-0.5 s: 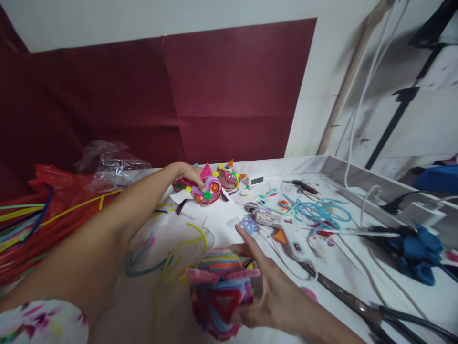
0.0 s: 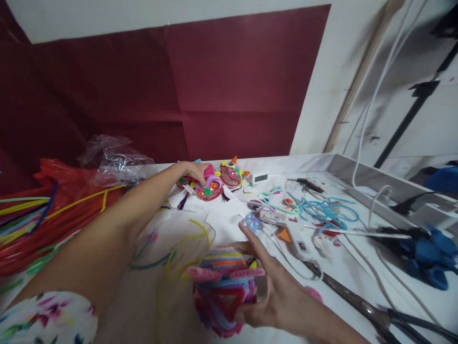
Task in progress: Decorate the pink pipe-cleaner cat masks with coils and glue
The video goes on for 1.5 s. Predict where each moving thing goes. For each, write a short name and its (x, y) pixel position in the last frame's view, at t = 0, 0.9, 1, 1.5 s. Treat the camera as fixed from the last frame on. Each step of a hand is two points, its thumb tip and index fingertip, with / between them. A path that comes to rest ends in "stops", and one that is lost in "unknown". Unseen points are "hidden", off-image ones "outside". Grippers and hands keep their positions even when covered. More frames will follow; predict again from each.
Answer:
left hand: (208, 188)/(215, 169) (213, 195)/(205, 174) (214, 195)/(206, 171) (211, 199)/(217, 168)

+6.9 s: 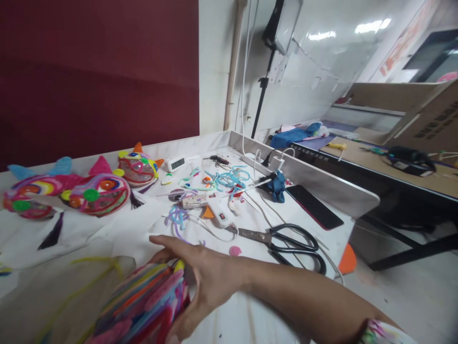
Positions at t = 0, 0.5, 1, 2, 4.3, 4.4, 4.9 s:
striped pipe-cleaner cat mask with long pink ears: (140, 308) (144, 322) (150, 340) outside outside outside outside
dark purple tassel: hidden hidden hidden (62, 315) outside stops
dark purple tassel: hidden hidden hidden (38, 301) (47, 293) stops

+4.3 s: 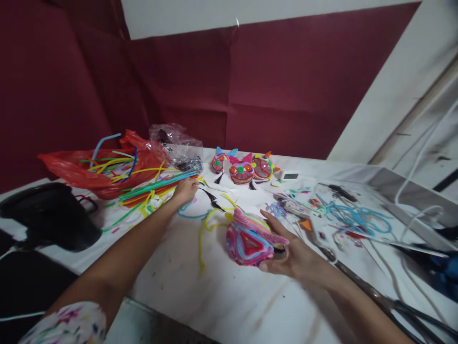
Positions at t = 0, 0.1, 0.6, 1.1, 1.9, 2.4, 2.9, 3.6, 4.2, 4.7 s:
striped pipe-cleaner cat mask with long pink ears: (250, 240) (249, 239) (250, 241) (249, 240) (247, 234) (241, 227) (243, 226) (247, 230) (253, 242) (264, 252)
dark purple tassel: (217, 205) (217, 205) (217, 205) (217, 205) hidden hidden hidden hidden hidden (226, 224)
dark purple tassel: (210, 196) (210, 196) (210, 196) hidden hidden (217, 202) stops
right hand: (259, 269)/(256, 208) (259, 271)/(256, 209) (258, 270)/(257, 211) (257, 271)/(257, 210) (255, 262)/(259, 205) (254, 254)/(261, 199) (258, 253)/(267, 196) (263, 258)/(265, 199) (282, 271)/(269, 204) (318, 208)/(325, 216)

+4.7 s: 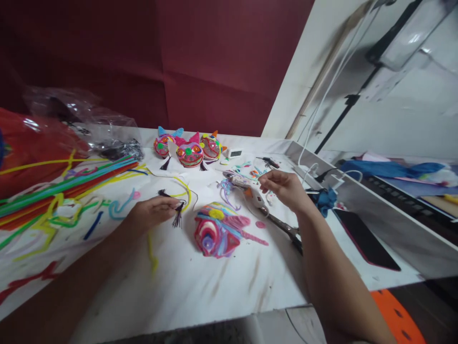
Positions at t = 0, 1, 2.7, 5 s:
striped pipe-cleaner cat mask with long pink ears: (217, 230) (217, 230) hidden (218, 248)
white hot glue gun: (255, 194) (255, 194) (263, 183) (244, 213)
dark purple tassel: (178, 214) (158, 241) hidden hidden
right hand: (254, 181)/(260, 186) (282, 198)/(284, 204) (253, 189)/(267, 178) (243, 239)/(262, 253)

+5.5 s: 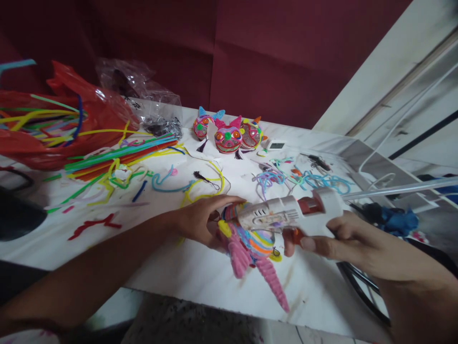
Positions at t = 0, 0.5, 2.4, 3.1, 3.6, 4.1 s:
white hot glue gun: (293, 212) (292, 212) (295, 215) (296, 215) (299, 218) (300, 221)
left hand: (229, 255)/(243, 203) (231, 261)/(243, 203) (233, 266)/(245, 205) stops
right hand: (293, 239)/(340, 254) (301, 235)/(346, 242) (298, 242)/(354, 254) (300, 244)/(350, 258) (296, 248)/(360, 258) (298, 250)/(303, 253)

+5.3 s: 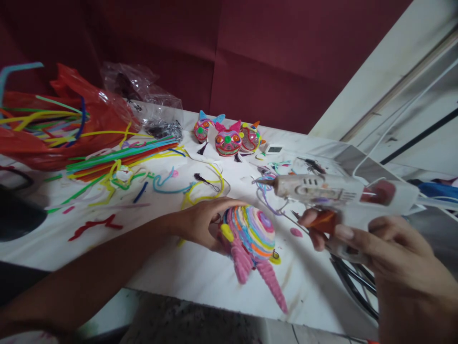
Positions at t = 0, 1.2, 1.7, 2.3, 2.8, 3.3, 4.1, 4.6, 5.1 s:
striped pipe-cleaner cat mask with long pink ears: (248, 236) (249, 233) (249, 231) (245, 227) (247, 227) (247, 228) (252, 237) stops
dark purple tassel: hidden hidden hidden (186, 235) (192, 214) (193, 212) (195, 211) (200, 214) (198, 214)
left hand: (233, 266)/(246, 208) (229, 258)/(236, 185) (228, 256)/(234, 184) (216, 250)/(232, 186) (216, 187)/(216, 169) (215, 183)/(213, 168) (215, 177)/(214, 166) (220, 184)/(221, 164) (216, 184)/(206, 148)

